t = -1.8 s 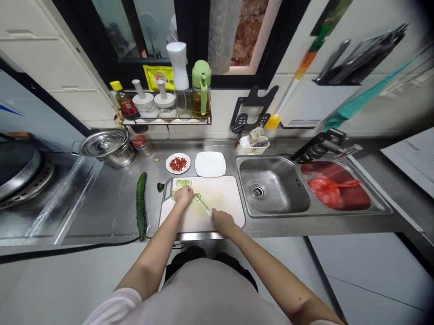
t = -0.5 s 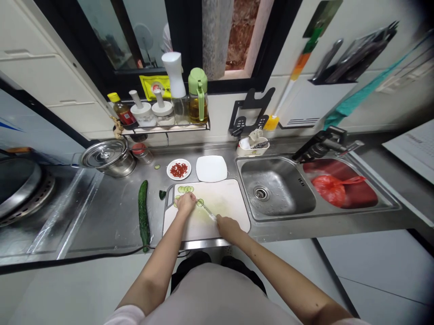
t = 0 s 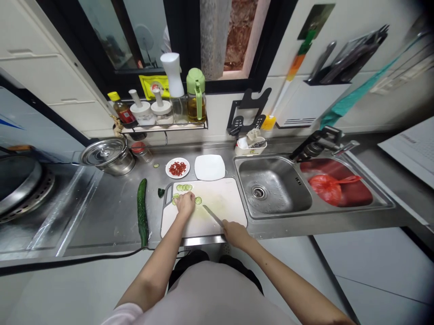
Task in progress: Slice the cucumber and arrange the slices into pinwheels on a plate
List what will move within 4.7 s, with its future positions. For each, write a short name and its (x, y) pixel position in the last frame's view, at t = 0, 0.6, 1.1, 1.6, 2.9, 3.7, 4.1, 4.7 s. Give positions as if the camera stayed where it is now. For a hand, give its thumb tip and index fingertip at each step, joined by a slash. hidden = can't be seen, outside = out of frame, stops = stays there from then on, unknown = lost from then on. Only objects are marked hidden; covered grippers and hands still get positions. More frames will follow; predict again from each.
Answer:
kitchen knife: (218, 219) (228, 205) (225, 203) (224, 203) (226, 203) (221, 208) (211, 211) (209, 210)
cucumber slice: (198, 200) (199, 200) (186, 203) (174, 202) hidden hidden hidden hidden
cucumber slice: hidden hidden hidden hidden (190, 188) (198, 200) stops
left hand: (193, 197)/(194, 198) (197, 200)/(197, 199) (184, 204)/(183, 202) (169, 203)/(171, 201) (188, 186)/(189, 186) (193, 200)/(194, 197) stops
right hand: (226, 228)/(225, 228) (232, 211)/(234, 213) (229, 210)/(231, 212) (229, 210)/(231, 212) (230, 210)/(231, 212) (225, 214)/(227, 216) (217, 217)/(219, 219) (216, 216)/(217, 217)

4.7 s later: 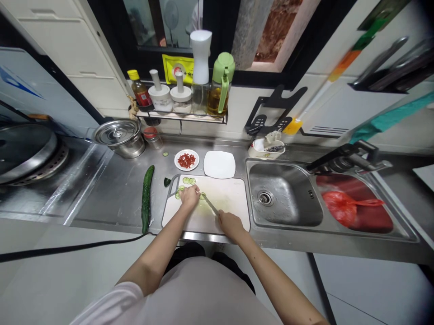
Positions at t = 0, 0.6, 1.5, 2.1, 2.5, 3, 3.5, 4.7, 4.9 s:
kitchen knife: (214, 209) (214, 208) (214, 208) (214, 209) (213, 208) (218, 214) (227, 208) stops
cucumber slice: (202, 196) (203, 196) (203, 196) (203, 196) (202, 196) (202, 196) (203, 196) (179, 197) (179, 198)
left hand: (199, 192)/(198, 192) (199, 193)/(198, 192) (199, 193)/(198, 192) (199, 193)/(198, 192) (199, 193)/(198, 192) (199, 193)/(198, 192) (200, 194)/(199, 193) (175, 199)/(178, 196) (174, 199)/(175, 195)
right hand: (220, 216)/(220, 217) (221, 217)/(220, 217) (222, 218)/(220, 218) (222, 219)/(221, 219) (222, 218)/(221, 218) (226, 224)/(226, 225) (231, 217)/(232, 218) stops

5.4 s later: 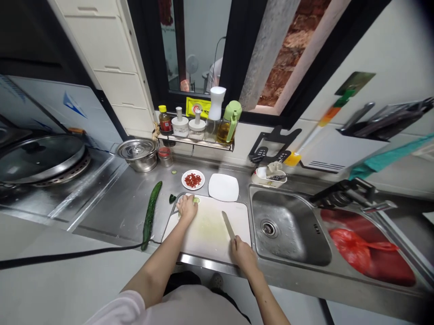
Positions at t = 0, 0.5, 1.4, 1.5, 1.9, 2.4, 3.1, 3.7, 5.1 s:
kitchen knife: (230, 229) (230, 229) (220, 232) (219, 232) (216, 230) (215, 229) (217, 235) (216, 232) (230, 231)
cucumber slice: (197, 200) (198, 201) (206, 216) stops
left hand: (195, 202)/(194, 197) (196, 202)/(197, 201) (201, 212)/(203, 210) (202, 212)/(203, 210) (202, 212)/(203, 210) (203, 212)/(202, 210) (203, 212)/(202, 210) stops
right hand: (234, 240)/(234, 242) (235, 239)/(234, 242) (226, 241)/(226, 243) (224, 240)/(225, 243) (222, 239)/(222, 241) (224, 240)/(220, 238) (227, 247)/(223, 244) (224, 242)/(221, 241) (235, 241)/(235, 243)

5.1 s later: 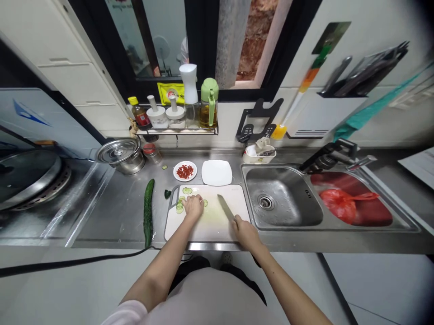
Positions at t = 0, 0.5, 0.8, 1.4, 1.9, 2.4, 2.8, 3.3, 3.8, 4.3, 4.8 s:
kitchen knife: (229, 213) (232, 207) (231, 207) (230, 207) (230, 207) (230, 207) (230, 207) (230, 207) (229, 210) (218, 217) (217, 216)
cucumber slice: (205, 203) (206, 203) (205, 203) (185, 211) (179, 210) hidden hidden hidden hidden hidden hidden
cucumber slice: hidden hidden hidden hidden hidden (188, 190) (188, 190) (191, 191) (206, 206) stops
left hand: (201, 201)/(201, 201) (202, 202)/(203, 200) (201, 203)/(204, 202) (181, 211)/(183, 210) (176, 209)/(177, 207) (187, 191)/(185, 187) (186, 191)/(187, 189) (191, 192)/(191, 191) (201, 204)/(203, 200) (200, 201)/(200, 197) (200, 201)/(200, 197)
right hand: (234, 221)/(235, 222) (237, 214)/(238, 217) (234, 215)/(236, 217) (234, 215)/(235, 217) (234, 215)/(235, 217) (234, 215)/(235, 217) (234, 215)/(235, 217) (235, 215)/(235, 217) (233, 217)/(234, 219) (225, 223)/(226, 225) (224, 223)/(224, 225)

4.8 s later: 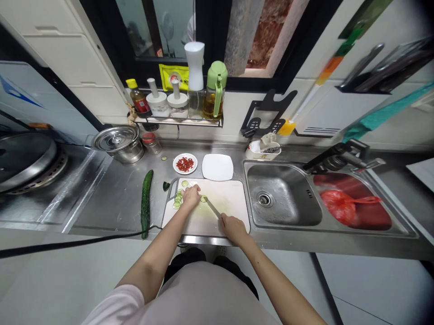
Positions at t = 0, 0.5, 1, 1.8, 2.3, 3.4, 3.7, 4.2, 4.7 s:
kitchen knife: (216, 211) (215, 209) (215, 212) (215, 210) (217, 214) (224, 219) (229, 214) (229, 209) (228, 208)
cucumber slice: (203, 200) (203, 199) (203, 199) (203, 199) (204, 199) (205, 199) (206, 199) (187, 206) (178, 199)
left hand: (200, 195)/(200, 191) (200, 195)/(200, 191) (200, 195)/(200, 191) (200, 195)/(199, 191) (200, 195)/(200, 191) (202, 197)/(202, 195) (201, 198)/(205, 197) (184, 206)/(187, 205) (176, 201)/(177, 194)
right hand: (222, 219)/(223, 220) (222, 218)/(221, 218) (224, 219)/(221, 219) (224, 219)/(221, 218) (226, 223)/(225, 223) (230, 227)/(230, 228) (235, 222)/(233, 222) (233, 216)/(233, 217) (232, 216)/(231, 217)

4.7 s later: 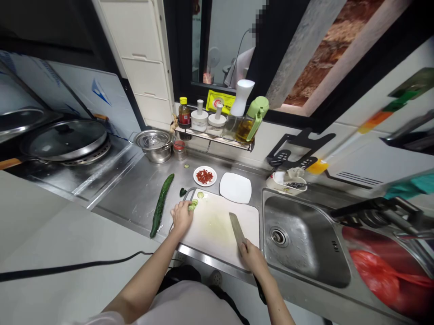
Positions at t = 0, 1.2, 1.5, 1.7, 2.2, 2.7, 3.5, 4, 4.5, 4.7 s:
kitchen knife: (239, 234) (238, 236) (230, 236) (226, 235) (224, 234) (223, 232) (224, 236) (223, 232) (223, 234) (225, 237)
cucumber slice: (200, 195) (215, 217) stops
left hand: (189, 210)/(191, 204) (211, 215)/(213, 212) (209, 214)/(211, 211) stops
right hand: (241, 243)/(240, 244) (242, 244)/(241, 247) (235, 246)/(236, 249) (232, 246)/(231, 248) (230, 245)/(229, 246) (230, 243)/(228, 244) (231, 249)/(230, 248) (231, 246)/(228, 246) (231, 247)/(228, 246) (232, 250)/(230, 250)

